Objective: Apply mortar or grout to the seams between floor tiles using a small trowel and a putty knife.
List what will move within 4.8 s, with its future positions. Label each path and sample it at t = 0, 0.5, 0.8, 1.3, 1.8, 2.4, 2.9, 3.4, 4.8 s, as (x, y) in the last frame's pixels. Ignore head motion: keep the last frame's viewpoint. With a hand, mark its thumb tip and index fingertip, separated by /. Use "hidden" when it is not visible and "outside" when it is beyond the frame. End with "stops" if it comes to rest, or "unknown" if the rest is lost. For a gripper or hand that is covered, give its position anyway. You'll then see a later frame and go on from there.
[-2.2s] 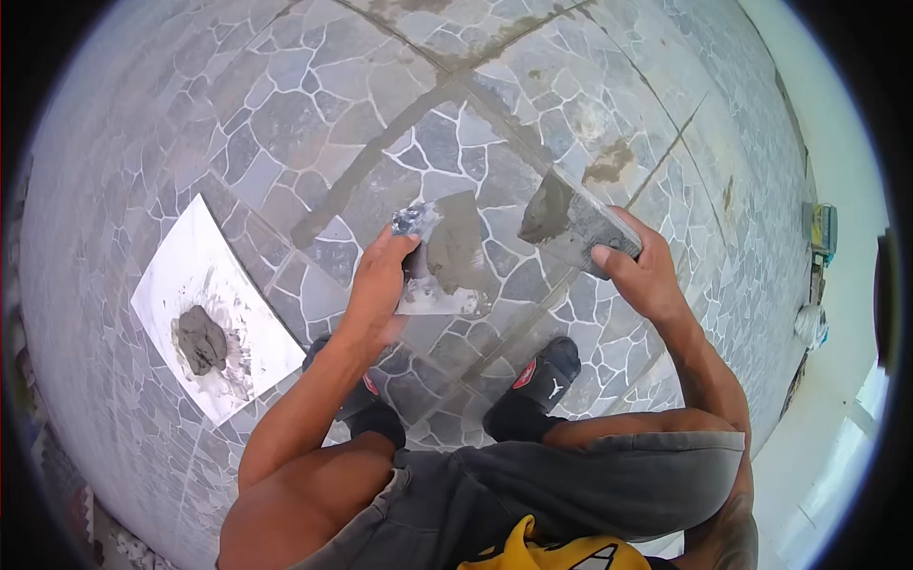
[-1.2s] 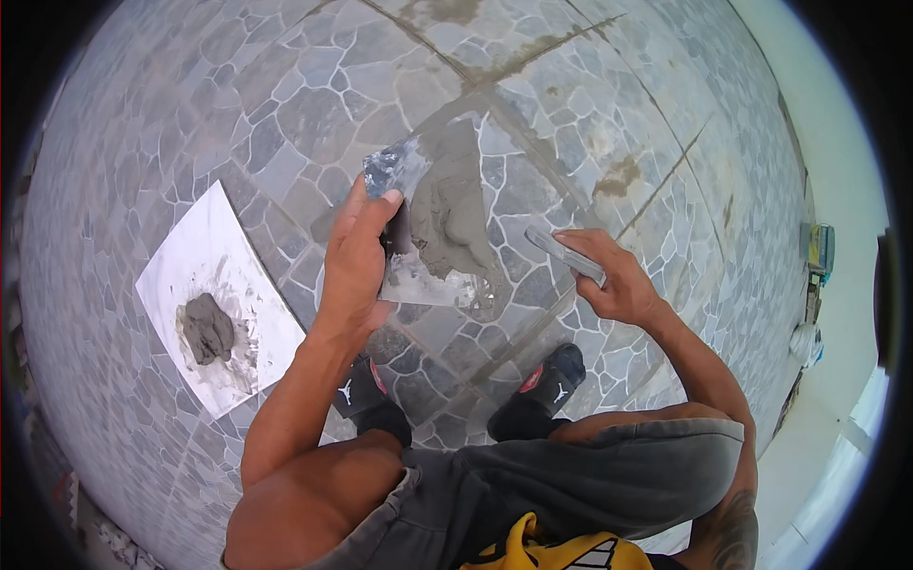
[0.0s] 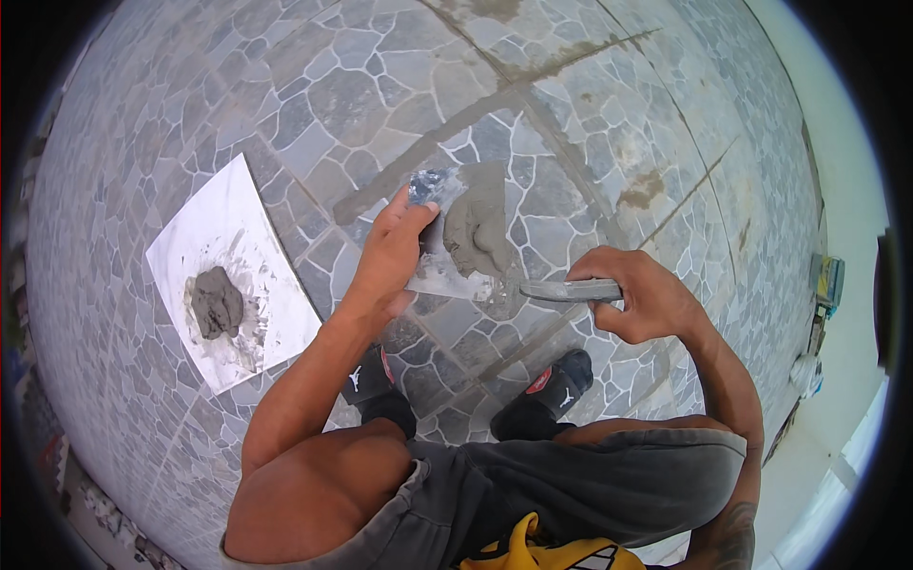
wide metal putty knife with mortar: (459, 235) (371, 209) (323, 205) (276, 197) (256, 185) (252, 183) (244, 182) (307, 179) (313, 183)
small gray grout trowel: (571, 291) (552, 100) (531, 82) (514, 93) (427, 159) (356, 213) (332, 219) (410, 115) (423, 124)
left hand: (434, 206)/(441, 184) (340, 191)/(356, 168) (286, 193)/(299, 183) (241, 190)/(254, 180) (225, 184)/(237, 169) (221, 181)/(231, 168) (216, 180)/(224, 169) (275, 174)/(284, 163) (283, 176)/(294, 154)
right hand: (611, 311)/(577, 280) (558, 103)/(568, 102) (529, 89)/(542, 88) (507, 102)/(520, 95) (424, 175)/(436, 158) (357, 236)/(362, 215) (337, 237)/(344, 229) (428, 141)/(415, 98) (442, 143)/(437, 112)

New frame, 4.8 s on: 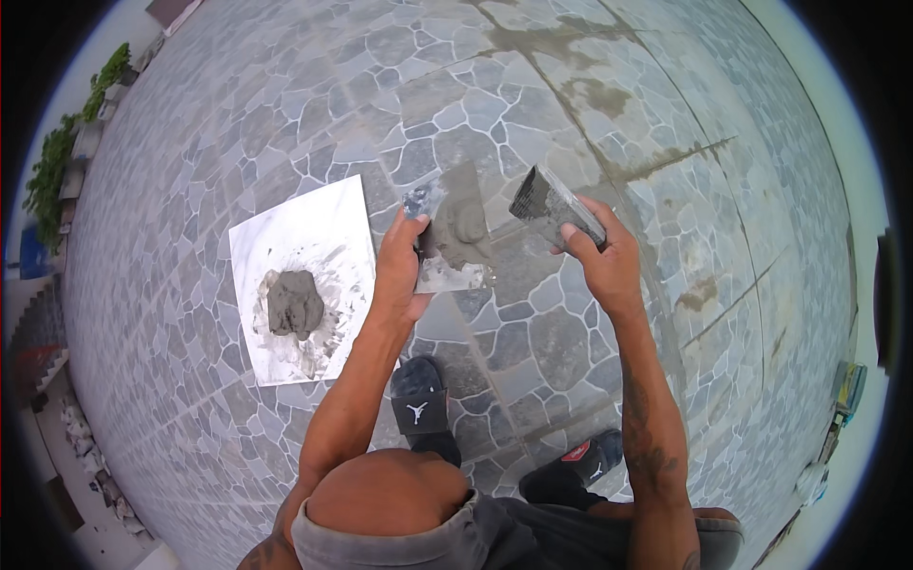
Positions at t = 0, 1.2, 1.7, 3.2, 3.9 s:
wide metal putty knife with mortar: (448, 231) (420, 229) (215, 7) (549, 84) (540, 88)
small gray grout trowel: (553, 209) (549, 171) (630, 117) (697, 238) (686, 377)
left hand: (425, 216)/(434, 198) (398, 215)/(405, 202) outside (549, 41)/(546, 50) (555, 39)/(528, 46)
right hand: (567, 231)/(566, 202) (575, 186)/(564, 172) (634, 138)/(638, 135) (704, 258)/(707, 249) (685, 383)/(691, 381)

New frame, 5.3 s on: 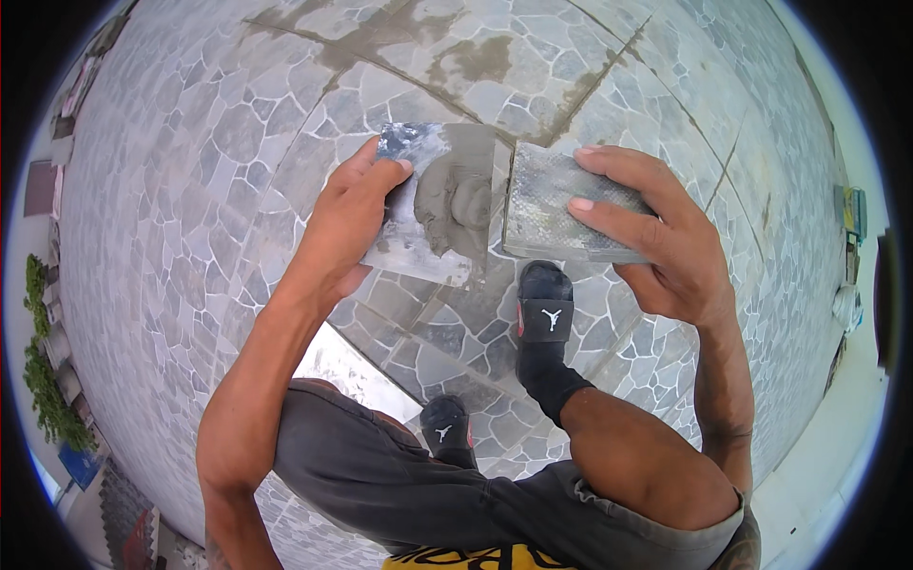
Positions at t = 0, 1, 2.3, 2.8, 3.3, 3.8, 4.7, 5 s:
wide metal putty knife with mortar: (435, 201) (375, 195) (342, 221) (330, 224) (356, 215) (328, 220) (350, 220) (360, 221)
small gray grout trowel: (573, 204) (527, 163) (556, 202) (605, 188) (586, 211) (623, 227) (594, 213) (590, 220)
left hand: (403, 164)/(423, 145) (327, 159)/(349, 135) (298, 184)/(313, 157) (282, 197)/(290, 176) (314, 181)/(321, 159) (278, 191)/(290, 173) (303, 180)/(315, 163) (311, 183)/(319, 164)
right hand: (624, 240)/(578, 207) (529, 190)/(535, 178) (596, 207)/(574, 198) (625, 203)/(609, 183) (612, 226)/(590, 215) (643, 230)/(629, 214) (591, 229)/(607, 210) (593, 234)/(597, 219)

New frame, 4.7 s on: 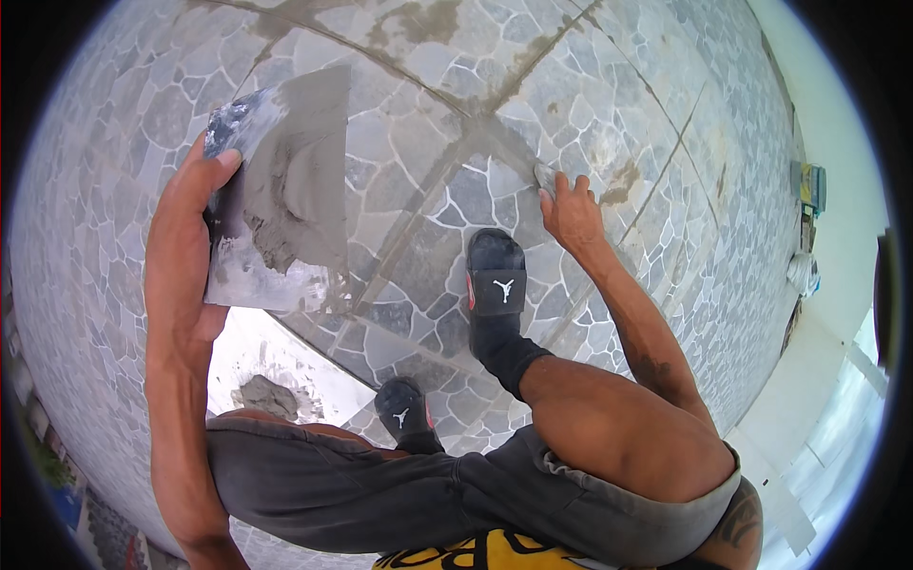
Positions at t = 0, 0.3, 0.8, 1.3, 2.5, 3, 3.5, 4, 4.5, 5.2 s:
wide metal putty knife with mortar: (280, 197) (291, 197) (283, 201) (271, 211) (291, 206) (273, 209) (271, 213) (269, 216) (273, 225) (279, 224)
small gray grout trowel: (546, 180) (542, 187) (576, 200) (569, 183) (535, 124) (512, 98) (511, 116) (503, 103) (515, 125) (533, 99)
left hand: (223, 154)/(241, 135) (232, 156)/(246, 136) (225, 159)/(239, 137) (212, 179)/(228, 151) (239, 173)/(270, 138) (219, 177)/(247, 143) unknown
right hand: (543, 195)/(559, 177) (546, 201)/(549, 186) (597, 233)/(579, 209) (594, 196)/(570, 171) (538, 143)/(538, 107) (519, 115)/(518, 85) (521, 124)/(515, 99) (519, 131)/(517, 107) (534, 139)/(528, 113) (557, 110)/(545, 94)

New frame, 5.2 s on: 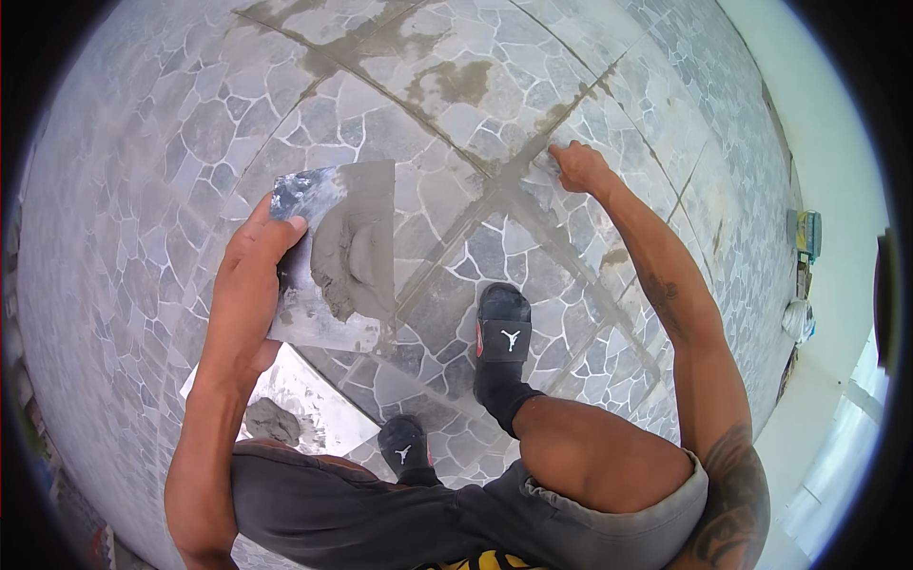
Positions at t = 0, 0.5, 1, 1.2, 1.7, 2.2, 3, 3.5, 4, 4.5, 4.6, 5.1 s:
wide metal putty knife with mortar: (335, 256) (367, 246) (396, 240) (390, 243) (367, 235) (351, 204) (167, 411) (148, 525) hidden hidden hidden outside
small gray grout trowel: (548, 162) (540, 193) (498, 224) (476, 237) (571, 175) (553, 142) (578, 134) (569, 131) (533, 140) (562, 118) (577, 121) (584, 118)
left hand: (295, 217)/(312, 187) (340, 215)/(356, 193) (372, 205)/(393, 180) (369, 205)/(384, 178) (337, 199)/(329, 159) (318, 167)/(303, 150) (121, 414)/(134, 395) (108, 536)/(119, 507) unknown
right hand: (569, 174)/(559, 158) (571, 212)/(541, 166) (541, 274)/(493, 219) (533, 278)/(475, 237) (580, 198)/(573, 166) (566, 158)/(557, 134) (580, 153)/(572, 127) (576, 151)/(572, 130) (558, 163)/(549, 143) (575, 141)/(571, 118) (581, 141)/(574, 118) (597, 133)/(584, 119)

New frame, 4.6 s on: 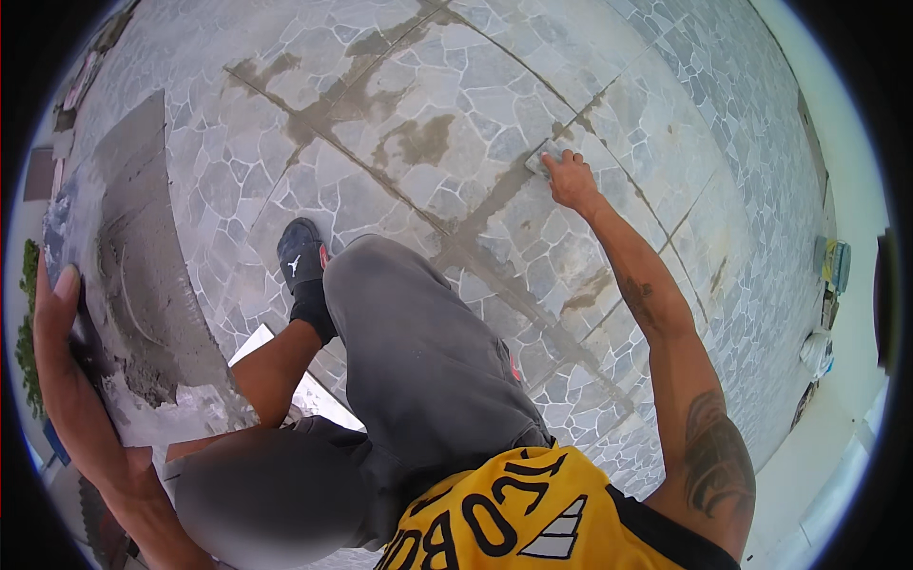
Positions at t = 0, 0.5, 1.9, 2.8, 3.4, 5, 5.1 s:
wide metal putty knife with mortar: (135, 285) (188, 236) (269, 179) (129, 255) (176, 317) (208, 293) (211, 289)
small gray grout trowel: (546, 158) (556, 153) (420, 118) (567, 135) (581, 137) (572, 139) (590, 115)
left hand: (135, 389)/(51, 272) (118, 218)/(123, 197) (211, 140)/(236, 104) (130, 348)/(85, 256) (304, 248)/(301, 234) (176, 287)/(182, 275) (184, 281)/(189, 269)
right hand: (550, 180)/(544, 155) (569, 170)/(558, 153) (502, 132)/(415, 101) (576, 157)/(570, 131) (595, 152)/(582, 124) (580, 156)/(580, 139) (596, 130)/(604, 121)

